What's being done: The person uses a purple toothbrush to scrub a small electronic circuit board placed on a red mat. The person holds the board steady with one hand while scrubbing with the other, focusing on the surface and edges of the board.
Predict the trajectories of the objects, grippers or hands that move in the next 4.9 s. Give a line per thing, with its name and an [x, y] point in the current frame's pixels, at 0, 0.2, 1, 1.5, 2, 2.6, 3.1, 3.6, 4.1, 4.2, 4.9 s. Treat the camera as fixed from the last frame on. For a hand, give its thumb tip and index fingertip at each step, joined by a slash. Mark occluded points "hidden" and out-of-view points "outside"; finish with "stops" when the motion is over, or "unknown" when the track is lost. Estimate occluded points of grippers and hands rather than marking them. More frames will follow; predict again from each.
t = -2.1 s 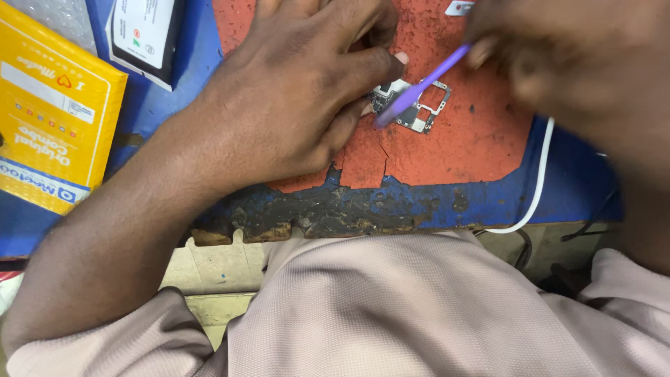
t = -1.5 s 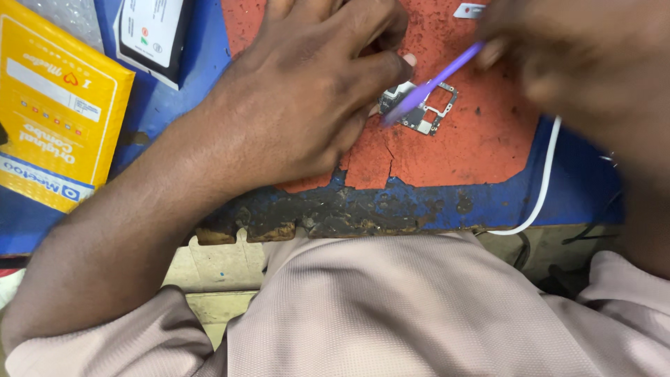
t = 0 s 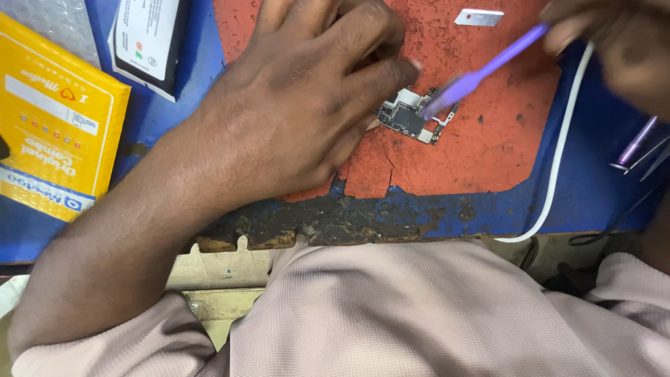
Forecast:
purple toothbrush: [500, 61] [506, 35] [508, 21] [512, 20] [471, 82] [454, 98] [465, 63] [463, 68] [430, 104] [466, 58] [464, 59]
small circuit board: [417, 114] [419, 111] [397, 118] [406, 117] [412, 117] [413, 118] [417, 118] [415, 121] [413, 125] stops
left hand: [365, 114]/[393, 83] [373, 117]/[393, 85] [395, 115]/[364, 65] [376, 162]/[399, 76] [373, 164]/[417, 88] [374, 146]/[424, 84] [363, 146]/[423, 68] [361, 141]/[419, 70] [355, 140]/[415, 70] [346, 143]/[412, 76] [351, 147]/[411, 77]
right hand: [542, 60]/[509, 58] [554, 55]/[528, 54] [551, 42]/[527, 44] [552, 30]/[527, 35] [524, 36]/[499, 41] [563, 52]/[513, 46] [525, 69]/[484, 49] [529, 50]/[483, 41] [518, 63]/[477, 45] [522, 70]/[473, 49] [521, 59]/[478, 46]

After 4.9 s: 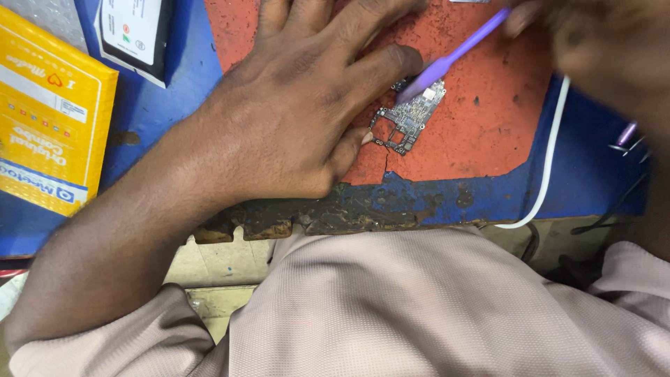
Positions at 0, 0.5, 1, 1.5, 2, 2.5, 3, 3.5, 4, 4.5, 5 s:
purple toothbrush: [465, 47] [459, 60] [450, 87] [478, 63] [470, 78] [465, 84] [464, 93] [482, 68] [458, 94] [472, 44] [455, 67]
left hand: [351, 138]/[412, 65] [352, 135]/[410, 67] [353, 136]/[405, 75] [352, 137]/[404, 76] [353, 141]/[406, 73] stops
right hand: [523, 46]/[479, 34] [544, 52]/[500, 29] [553, 49]/[511, 38] [542, 57]/[492, 41] [549, 42]/[498, 43] [558, 27]/[505, 28] [546, 58]/[498, 44] [536, 72]/[501, 50] [541, 29]/[507, 43] [541, 38]/[494, 19] [523, 40]/[487, 23]

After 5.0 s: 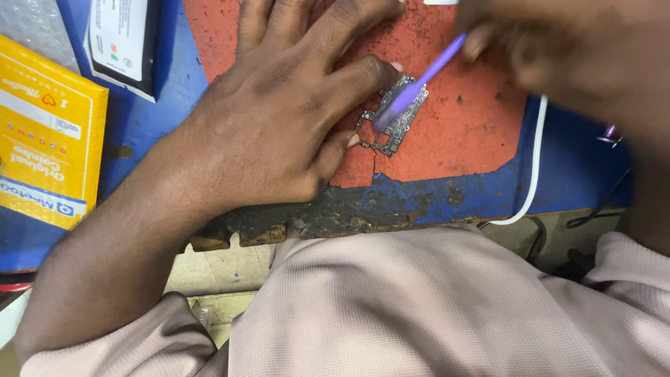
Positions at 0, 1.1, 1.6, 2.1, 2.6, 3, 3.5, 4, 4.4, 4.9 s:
purple toothbrush: [431, 71] [433, 54] [437, 55] [414, 80] [443, 48] [445, 46] [411, 91] [451, 46] [430, 73] [453, 51]
right hand: [494, 42]/[458, 29] [501, 42]/[469, 31] [482, 31]/[460, 22] [509, 33]/[472, 32] [500, 38]/[456, 28] [499, 37]/[454, 21] [505, 58]/[480, 43] [506, 21]/[476, 22] [506, 41]/[464, 26] [497, 53]/[469, 32]

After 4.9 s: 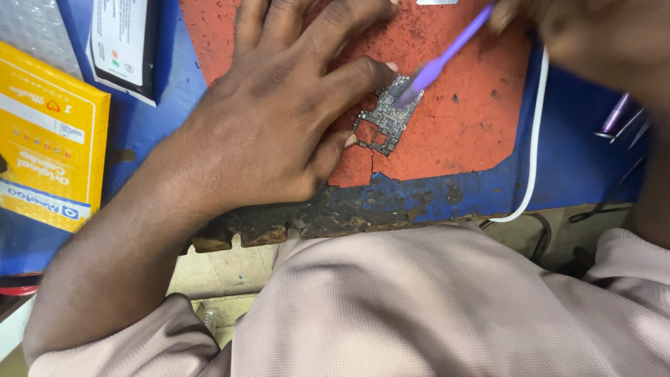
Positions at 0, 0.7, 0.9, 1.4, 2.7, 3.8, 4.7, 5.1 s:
purple toothbrush: [455, 47] [441, 79] [438, 86] [444, 72] [419, 76] [435, 53] [431, 74] [456, 53]

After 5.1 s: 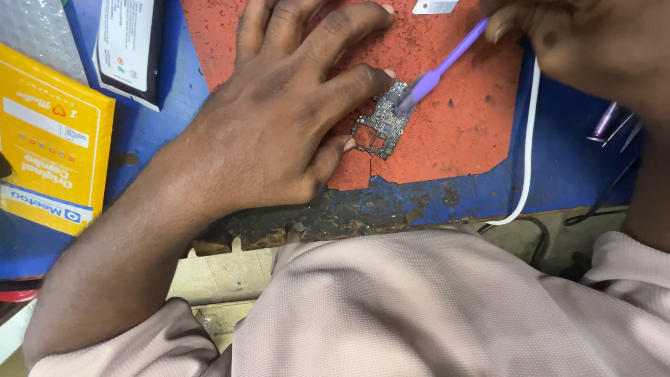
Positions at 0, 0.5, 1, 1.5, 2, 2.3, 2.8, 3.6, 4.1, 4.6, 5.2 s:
purple toothbrush: [452, 58] [427, 99] [450, 75] [420, 111] [460, 61] [456, 57] [409, 85] [427, 66] [410, 79] [427, 66] [413, 85]
right hand: [519, 27]/[472, 16] [516, 50]/[477, 56] [509, 33]/[465, 38] [516, 49]/[475, 51] [517, 35]/[470, 23] [521, 34]/[479, 32] [481, 39]/[454, 23] [483, 38]/[457, 34] [506, 49]/[469, 44] [479, 38]/[453, 37] [485, 35]/[463, 43]

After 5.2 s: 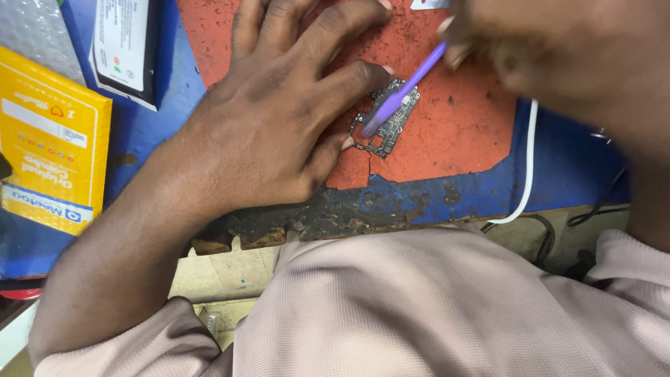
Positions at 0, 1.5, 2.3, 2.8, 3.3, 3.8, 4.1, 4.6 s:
purple toothbrush: [414, 81] [434, 79] [416, 120] [442, 73] [420, 73] [441, 43] [426, 62] [417, 66]
right hand: [487, 28]/[465, 37] [505, 24]/[485, 35] [495, 75]/[482, 72] [498, 34]/[472, 30] [497, 25]/[475, 26] [474, 16]/[469, 20] [487, 39]/[469, 39] [489, 15]/[479, 26]

